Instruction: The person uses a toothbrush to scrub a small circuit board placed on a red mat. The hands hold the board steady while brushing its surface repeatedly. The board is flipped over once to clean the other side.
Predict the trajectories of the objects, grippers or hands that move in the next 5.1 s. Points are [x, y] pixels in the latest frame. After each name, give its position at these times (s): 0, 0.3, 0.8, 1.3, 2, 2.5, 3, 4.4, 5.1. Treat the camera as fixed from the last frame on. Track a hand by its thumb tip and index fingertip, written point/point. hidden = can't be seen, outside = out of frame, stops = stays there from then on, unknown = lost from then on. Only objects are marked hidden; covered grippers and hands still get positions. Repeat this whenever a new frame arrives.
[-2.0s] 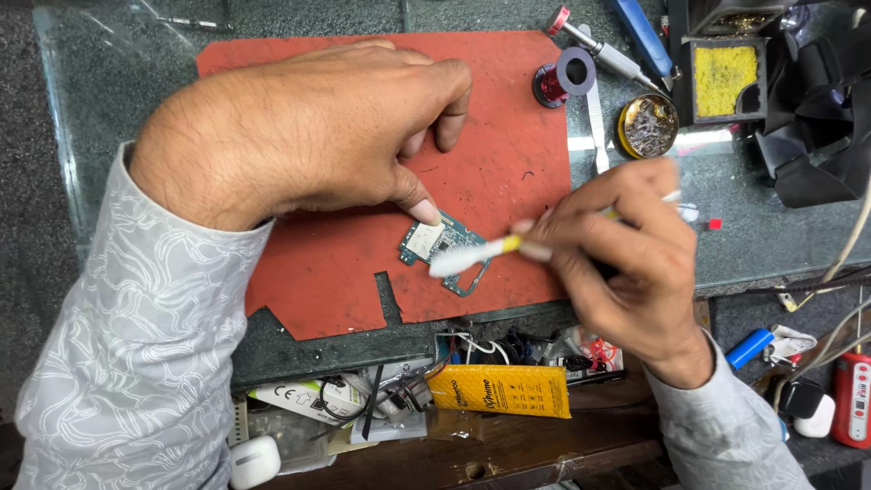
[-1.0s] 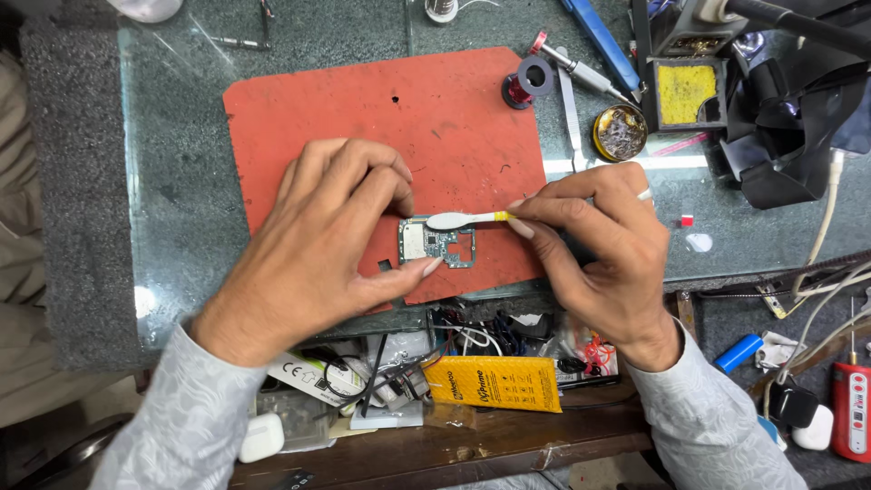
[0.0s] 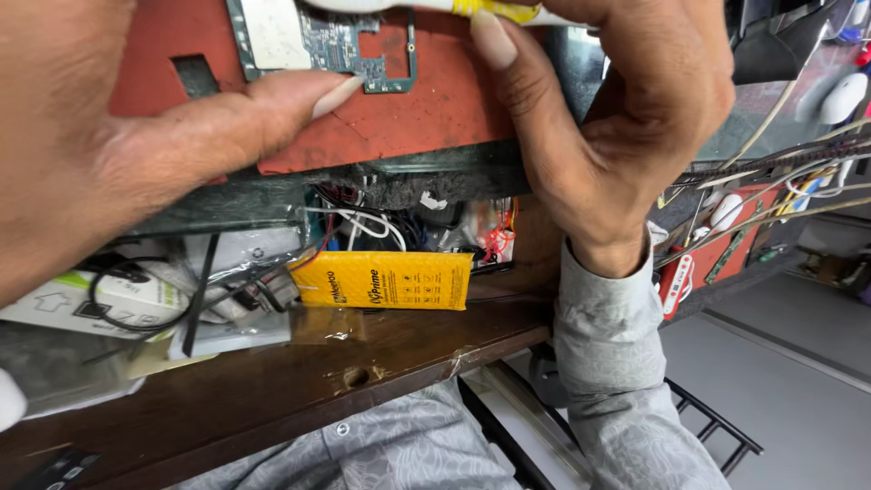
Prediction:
small green circuit board: [324, 34] [314, 53] [350, 71] [342, 75] [332, 77] [349, 90] [339, 83] [354, 89] [362, 89]
white and yellow toothbrush: [470, 7] [454, 19] [466, 53] [452, 60] [453, 70] [465, 63] [458, 77] [433, 73] [434, 63]
left hand: [285, 97]/[280, 11] [284, 119]/[282, 68] [313, 146]/[269, 53] [319, 148]/[285, 41] [319, 142]/[291, 28] [321, 149]/[289, 47] [321, 150]/[288, 34] [320, 58]/[378, 14] [313, 68]/[387, 38]
right hand: [502, 31]/[516, 11] [488, 54]/[493, 31] [488, 68]/[496, 56] [471, 75]/[479, 56] [478, 80]/[483, 64] [482, 76]/[489, 58] [482, 74]/[485, 59] [469, 82]/[458, 64] [464, 43]/[455, 32]

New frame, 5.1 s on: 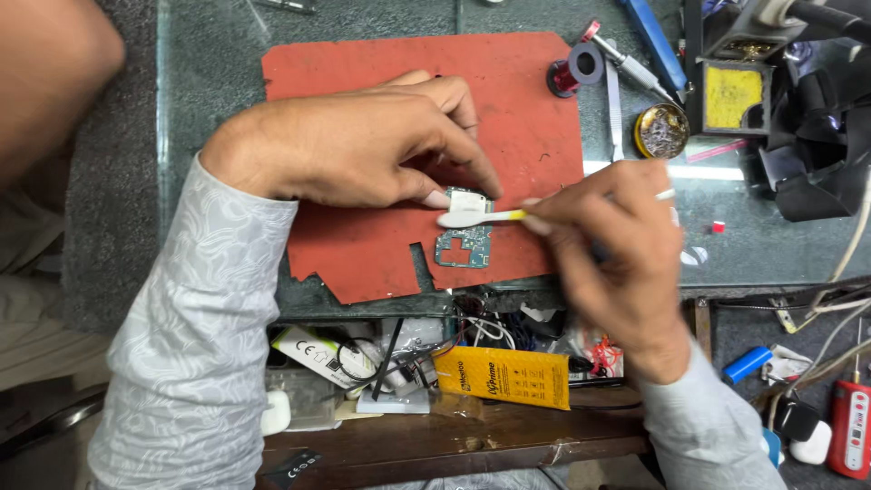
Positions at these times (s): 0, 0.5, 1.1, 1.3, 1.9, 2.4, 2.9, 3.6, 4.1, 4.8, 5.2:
small green circuit board: [464, 229] [477, 208] [485, 211] [485, 214] [494, 215] [492, 213] [490, 213] [473, 215] [479, 217] [475, 216] [482, 219]
white and yellow toothbrush: [517, 215] [573, 196] [551, 197] [542, 208] [565, 200] [540, 221] [532, 229] [532, 208] [530, 221] [538, 203] [539, 211]
left hand: [433, 218]/[482, 196] [442, 228]/[463, 168] [448, 234]/[473, 172] [445, 238]/[471, 176] [457, 234]/[477, 177] [458, 235]/[476, 172] [452, 234]/[472, 173] [436, 238]/[465, 175] stops
right hand: [537, 201]/[532, 198] [591, 215]/[600, 195] [565, 203]/[575, 192] [554, 215]/[565, 208] [581, 204]/[590, 196] [556, 230]/[561, 224] [545, 241]/[553, 232] [550, 213]/[559, 209] [545, 227]/[552, 224] [551, 206]/[563, 207] [553, 212]/[564, 211]

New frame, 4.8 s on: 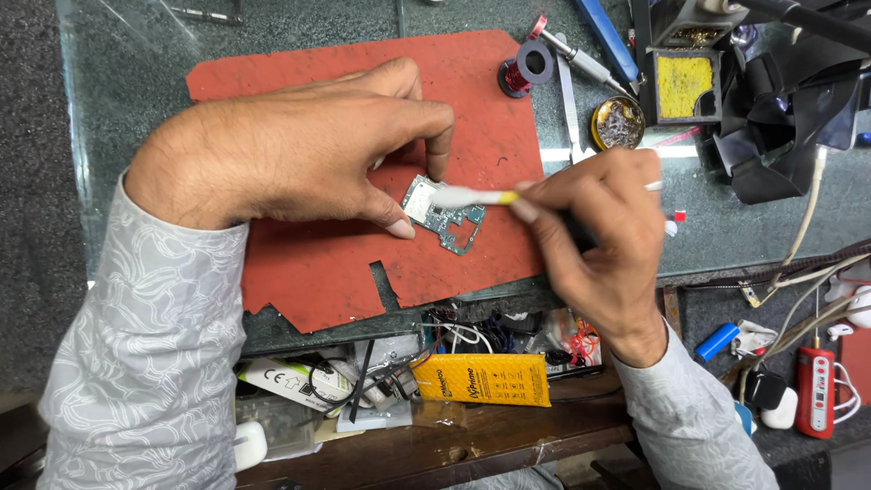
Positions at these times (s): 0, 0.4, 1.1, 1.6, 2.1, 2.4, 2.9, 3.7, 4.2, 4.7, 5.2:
white and yellow toothbrush: [508, 197] [509, 205] [501, 221] [504, 211] [519, 196] [511, 208] [515, 206] [524, 200] [526, 193] [537, 186] [590, 168]
right hand: [521, 199]/[533, 201] [523, 206]/[534, 204] [509, 229]/[519, 222] [514, 218]/[523, 211] [530, 201]/[541, 196] [523, 214]/[532, 210] [528, 215]/[537, 208] [536, 201]/[546, 200] [544, 194]/[551, 195] [545, 191]/[557, 188] [595, 173]/[611, 165]

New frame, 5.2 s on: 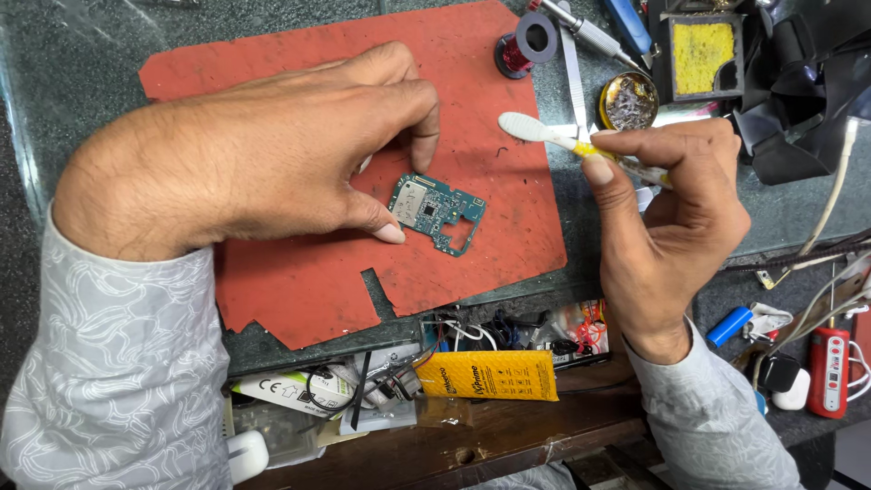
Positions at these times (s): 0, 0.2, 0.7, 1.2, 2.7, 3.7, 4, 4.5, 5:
white and yellow toothbrush: [584, 148] [576, 156] [548, 177] [523, 198] [528, 206] [519, 197] [480, 217] [493, 188] [489, 198]
left hand: [387, 233]/[401, 162] [391, 236]/[405, 164] [394, 241]/[414, 169] [395, 244]/[415, 170] [402, 250]/[415, 172] [404, 252]/[414, 172] [398, 250]/[414, 172] [391, 246]/[414, 173] [396, 254]/[414, 169]
right hand: [589, 154]/[606, 145] [584, 159]/[602, 147] [554, 180]/[571, 168] [535, 203]/[547, 189] [539, 204]/[550, 200] [543, 199]/[538, 185] [499, 220]/[503, 214] [518, 197]/[524, 192] [501, 194]/[512, 189]

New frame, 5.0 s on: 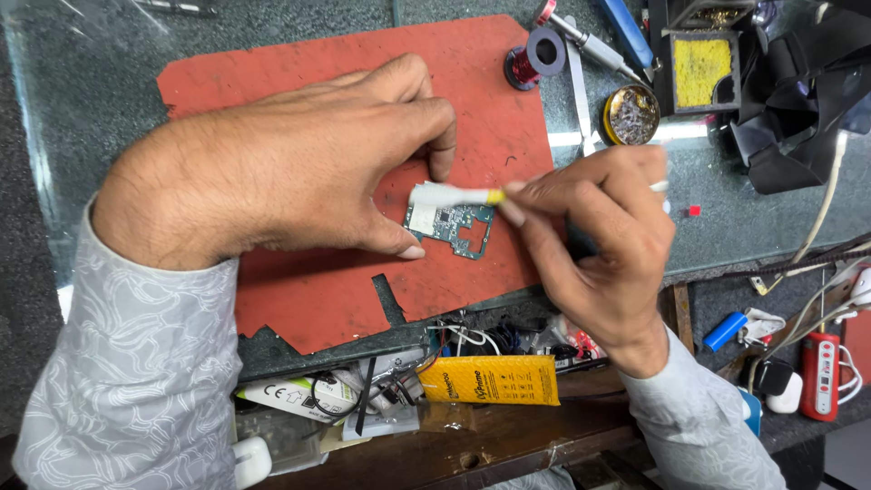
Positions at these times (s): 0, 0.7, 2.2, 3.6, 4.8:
white and yellow toothbrush: [495, 197] [488, 215] [515, 207] [508, 218] [518, 201]
right hand: [506, 193]/[518, 189] [499, 224]/[508, 217] [531, 215]/[545, 209] [520, 225]/[528, 212] [532, 208]/[538, 191]

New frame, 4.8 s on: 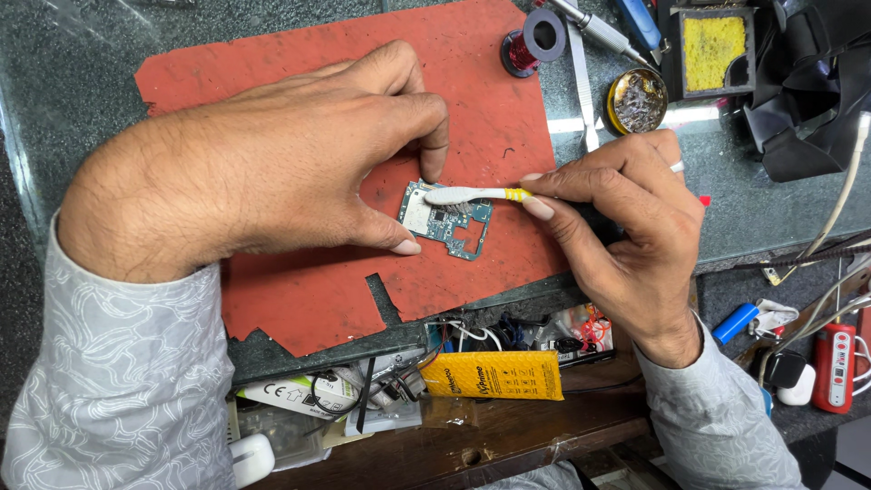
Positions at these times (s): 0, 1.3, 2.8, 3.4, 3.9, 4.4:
right hand: [531, 201]/[536, 184] [522, 211]/[534, 201] [530, 208]/[544, 194] [521, 215]/[530, 205] [538, 199]/[550, 186] [537, 204]/[550, 197]

